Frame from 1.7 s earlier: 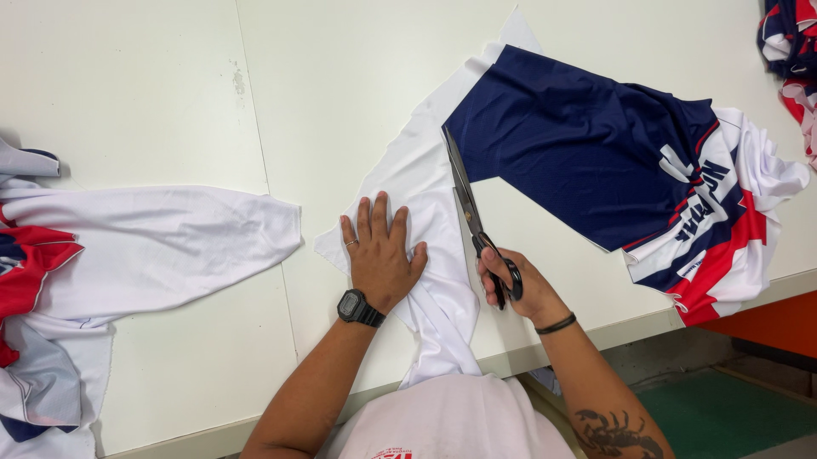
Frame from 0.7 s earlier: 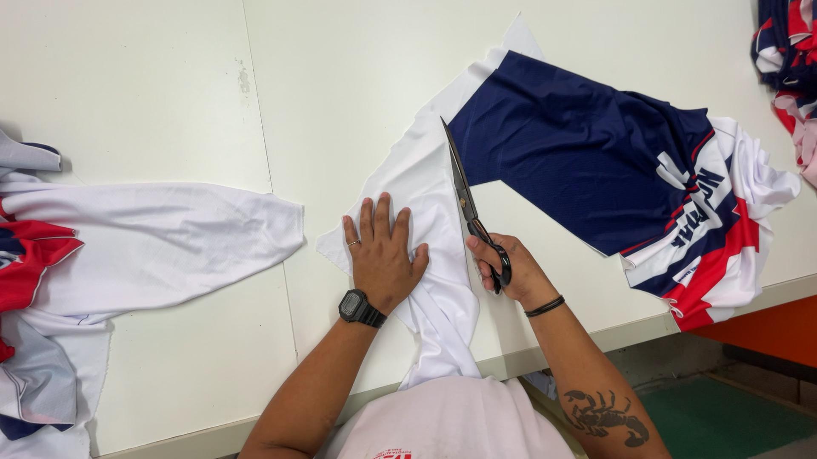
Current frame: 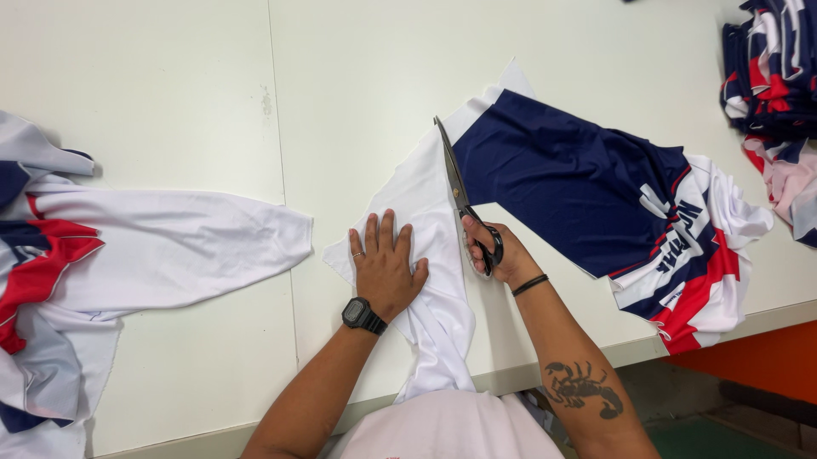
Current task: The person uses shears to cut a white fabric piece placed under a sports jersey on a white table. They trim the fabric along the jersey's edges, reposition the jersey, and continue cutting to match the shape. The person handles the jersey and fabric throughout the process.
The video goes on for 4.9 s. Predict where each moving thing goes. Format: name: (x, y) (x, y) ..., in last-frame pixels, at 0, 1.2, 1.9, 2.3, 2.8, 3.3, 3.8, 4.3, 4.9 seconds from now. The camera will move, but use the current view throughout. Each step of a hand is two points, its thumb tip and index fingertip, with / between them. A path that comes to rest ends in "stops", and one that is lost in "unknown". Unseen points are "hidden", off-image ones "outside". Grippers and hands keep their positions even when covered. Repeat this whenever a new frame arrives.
black-handled shears: (463, 207) (642, 274) outside outside (769, 95) (585, 260) (540, 374) (517, 364) (517, 354)
navy, red and white number 19 jersey panel: (594, 198) (580, 200) (573, 313) (580, 8) (545, 120) (580, 88) (568, 113) (546, 139) (546, 139)
left hand: (421, 263)/(404, 227) (474, 279)/(463, 257) unknown
right hand: (465, 217)/(472, 242) (631, 309)/(660, 302) (802, 293)/(815, 265) outside (741, 135)/(757, 125) (586, 305)/(585, 293) (555, 420)/(546, 418) (530, 397)/(524, 407) (524, 386)/(524, 398)

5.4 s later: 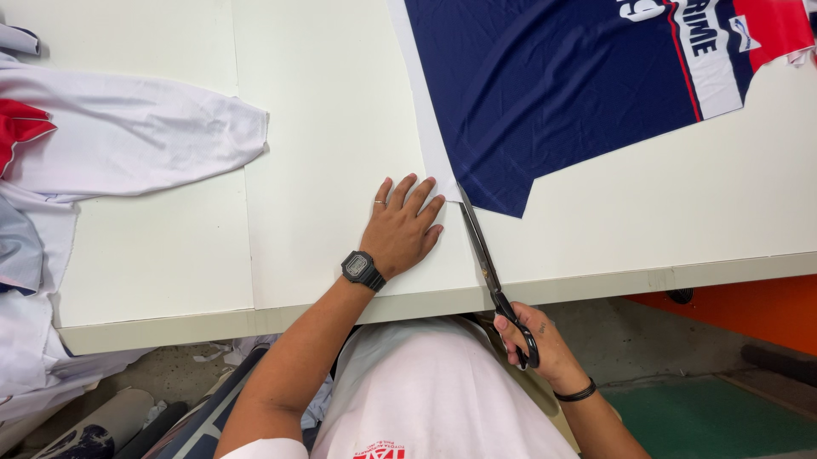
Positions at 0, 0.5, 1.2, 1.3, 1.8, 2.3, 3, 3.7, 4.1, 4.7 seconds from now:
black-handled shears: (494, 287) (490, 274) (483, 265) (482, 264) (474, 240) (464, 215) (458, 212) (452, 191) (449, 187) (444, 157)
left hand: (438, 227)/(441, 198) (438, 228)/(440, 199) (437, 228)/(439, 198) (437, 227)/(439, 198) (435, 225)/(437, 196) (434, 224)/(434, 194) (430, 212)/(432, 183) (423, 174)/(424, 144) stops
right hand: (493, 315)/(503, 334) (494, 298)/(497, 319) (482, 292)/(491, 313) (482, 291)/(491, 312) (475, 263)/(482, 288) (470, 238)/(473, 264) (460, 232)/(464, 258) (452, 204)/(458, 235) (446, 202)/(455, 232) (442, 170)/(452, 202)

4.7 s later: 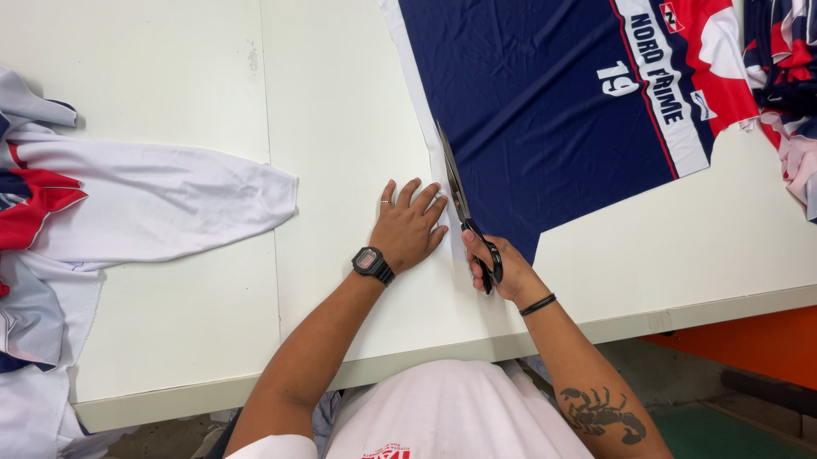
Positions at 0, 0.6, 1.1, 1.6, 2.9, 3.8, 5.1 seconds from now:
black-handled shears: (465, 217) (458, 195) (454, 190) (450, 171) (439, 130) (423, 96) (410, 50)
left hand: (443, 228)/(442, 199) (442, 228)/(441, 197) (441, 228)/(440, 197) (439, 228)/(438, 198) (411, 123)/(407, 94) (404, 116)/(401, 86) (402, 109)/(400, 79)
right hand: (464, 230)/(471, 258) (462, 206)/(466, 237) (453, 206)/(463, 232) (453, 177)/(455, 209) (435, 135)/(443, 170) (422, 104)/(432, 141) (409, 53)/(420, 95)

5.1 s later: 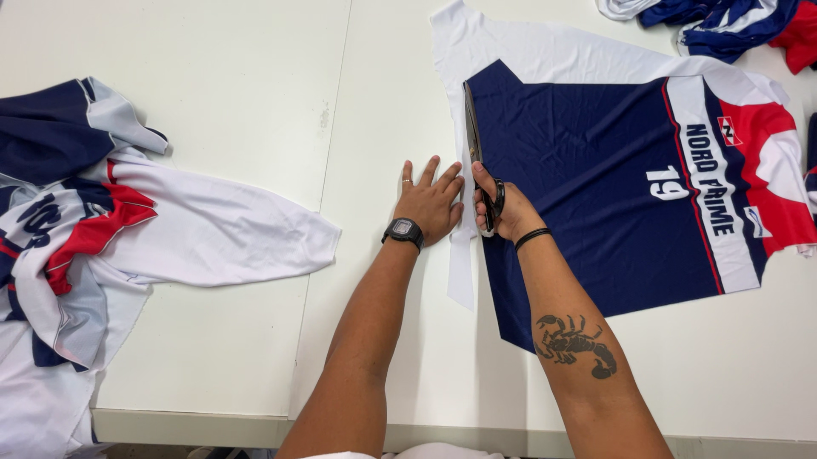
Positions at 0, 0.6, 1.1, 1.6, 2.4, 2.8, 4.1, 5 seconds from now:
black-handled shears: (477, 159) (474, 148) (489, 194) (655, 404) (560, 456) (559, 406) (547, 405) (547, 377)
navy, red and white number 19 jersey panel: (613, 191) (613, 191) (613, 191) (645, 275) (663, 277) stops
white fabric offcut with thin strip: hidden hidden hidden (482, 257) (501, 285) stops
left hand: (458, 205)/(460, 178) (457, 203)/(459, 178) (461, 205)/(459, 175) (472, 370)/(472, 357) (489, 311)/(492, 289) stops
right hand: (476, 162)/(478, 198) (472, 147)/(478, 182) (483, 213)/(494, 236) (643, 443)/(661, 417) outside (562, 430)/(548, 448) (542, 424)/(534, 446) (540, 393)/(535, 418)

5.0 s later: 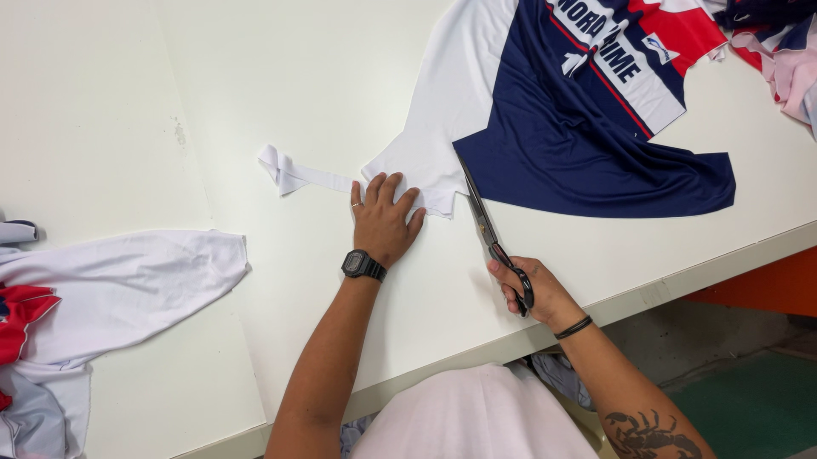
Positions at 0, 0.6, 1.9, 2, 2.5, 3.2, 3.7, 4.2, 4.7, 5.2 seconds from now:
black-handled shears: (493, 242) (483, 220) (465, 169) (462, 161) (450, 148) (548, 173) (610, 188) outside outside outside
navy, red and white number 19 jersey panel: (574, 105) (574, 105) (574, 105) (574, 105) (574, 105) (524, 118) (490, 128) (539, 257) (379, 8) (390, 61)
white fabric offcut with thin strip: (408, 181) (408, 181) (408, 181) (408, 181) (387, 196) outside hidden hidden hidden hidden
left hand: (420, 211)/(415, 194) (418, 211)/(412, 194) (418, 212)/(412, 194) (417, 212)/(411, 195) (405, 217)/(388, 211) (404, 434)/(405, 442) (403, 272)/(397, 248) (369, 365)/(368, 364) outside (385, 255)/(377, 265)
right hand: (489, 258)/(499, 282) (488, 233)/(494, 262) (464, 171)/(479, 201) (468, 161)/(477, 195) (454, 173)/(475, 188) (479, 147)/(497, 130) (607, 234)/(632, 221) (647, 216)/(657, 204) outside outside

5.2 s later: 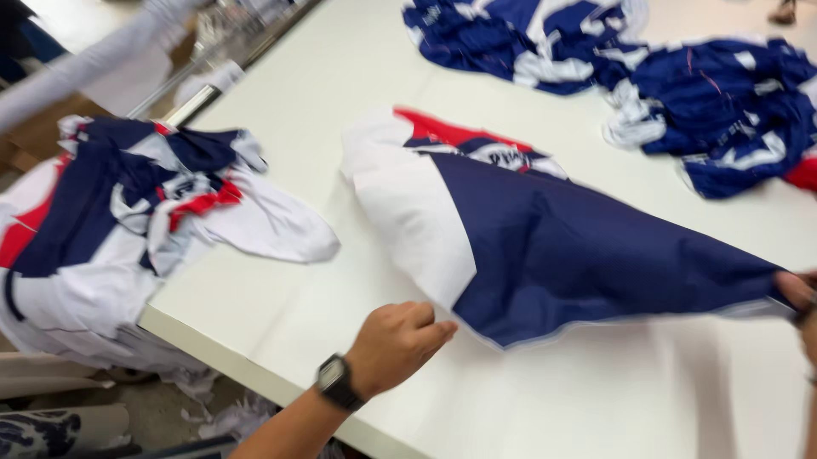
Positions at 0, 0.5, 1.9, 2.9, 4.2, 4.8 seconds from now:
black-handled shears: (753, 221) (655, 328) outside outside outside outside
navy, red and white number 19 jersey panel: (536, 242) (568, 257) (551, 295) stops
left hand: (453, 329)/(443, 331) (546, 432)/(536, 381) (476, 399)/(481, 362) stops
right hand: (759, 260)/(783, 269) (626, 367)/(663, 365) outside outside outside outside

